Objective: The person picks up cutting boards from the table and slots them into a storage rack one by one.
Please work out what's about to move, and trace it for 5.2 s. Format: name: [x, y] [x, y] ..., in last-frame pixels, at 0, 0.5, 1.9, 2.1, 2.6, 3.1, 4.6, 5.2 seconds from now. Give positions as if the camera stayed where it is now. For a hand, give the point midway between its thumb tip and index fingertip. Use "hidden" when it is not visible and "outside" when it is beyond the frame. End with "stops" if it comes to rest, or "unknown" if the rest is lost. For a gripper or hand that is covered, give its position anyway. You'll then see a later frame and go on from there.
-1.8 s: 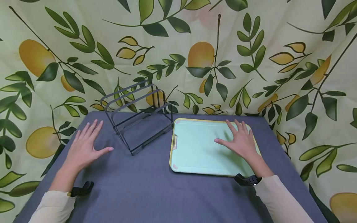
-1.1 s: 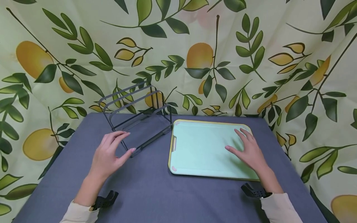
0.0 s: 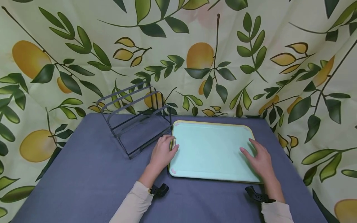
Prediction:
right hand: [249, 145] [252, 146] [256, 150] [256, 150] [256, 150] [257, 150] [259, 150] [260, 149]

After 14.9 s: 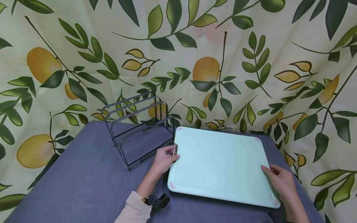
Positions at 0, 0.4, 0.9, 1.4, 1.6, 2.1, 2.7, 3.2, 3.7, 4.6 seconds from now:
mint green cutting board: [221, 165] [221, 164] [221, 164] [221, 163] [221, 163] [220, 162] [221, 158] [216, 151] [204, 144] [181, 134]
left hand: [179, 153] [178, 151] [178, 149] [176, 148] [176, 148] [175, 147] [173, 145] [165, 142] [152, 139] [128, 134]
right hand: [270, 166] [270, 165] [271, 164] [273, 163] [273, 163] [274, 162] [278, 158] [270, 150] [255, 140] [234, 125]

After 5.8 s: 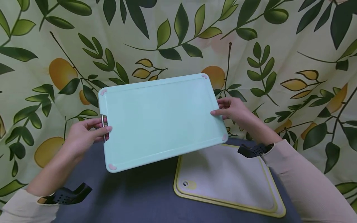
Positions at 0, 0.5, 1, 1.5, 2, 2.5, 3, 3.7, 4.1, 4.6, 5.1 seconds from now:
mint green cutting board: [162, 121] [152, 111] [144, 103] [138, 93] [134, 84] [131, 75] [130, 72] [125, 74] [125, 75] [124, 77] [124, 78]
left hand: [110, 125] [100, 116] [92, 107] [86, 98] [83, 91] [80, 85] [79, 81] [75, 82] [75, 83] stops
right hand: [215, 108] [204, 98] [198, 89] [193, 80] [190, 71] [187, 65] [185, 62] [181, 65] [178, 64] [180, 64] [177, 65]

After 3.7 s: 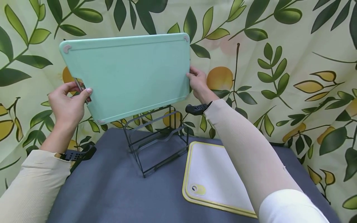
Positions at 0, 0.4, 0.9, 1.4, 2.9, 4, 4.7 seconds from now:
mint green cutting board: [133, 77] [133, 79] [132, 81] [132, 82] [141, 101] [145, 113] [146, 116]
left hand: [86, 86] [86, 87] [86, 89] [87, 90] [99, 110] [104, 119] [108, 123]
right hand: [189, 68] [186, 67] [187, 67] [185, 68] [187, 89] [189, 101] [190, 105]

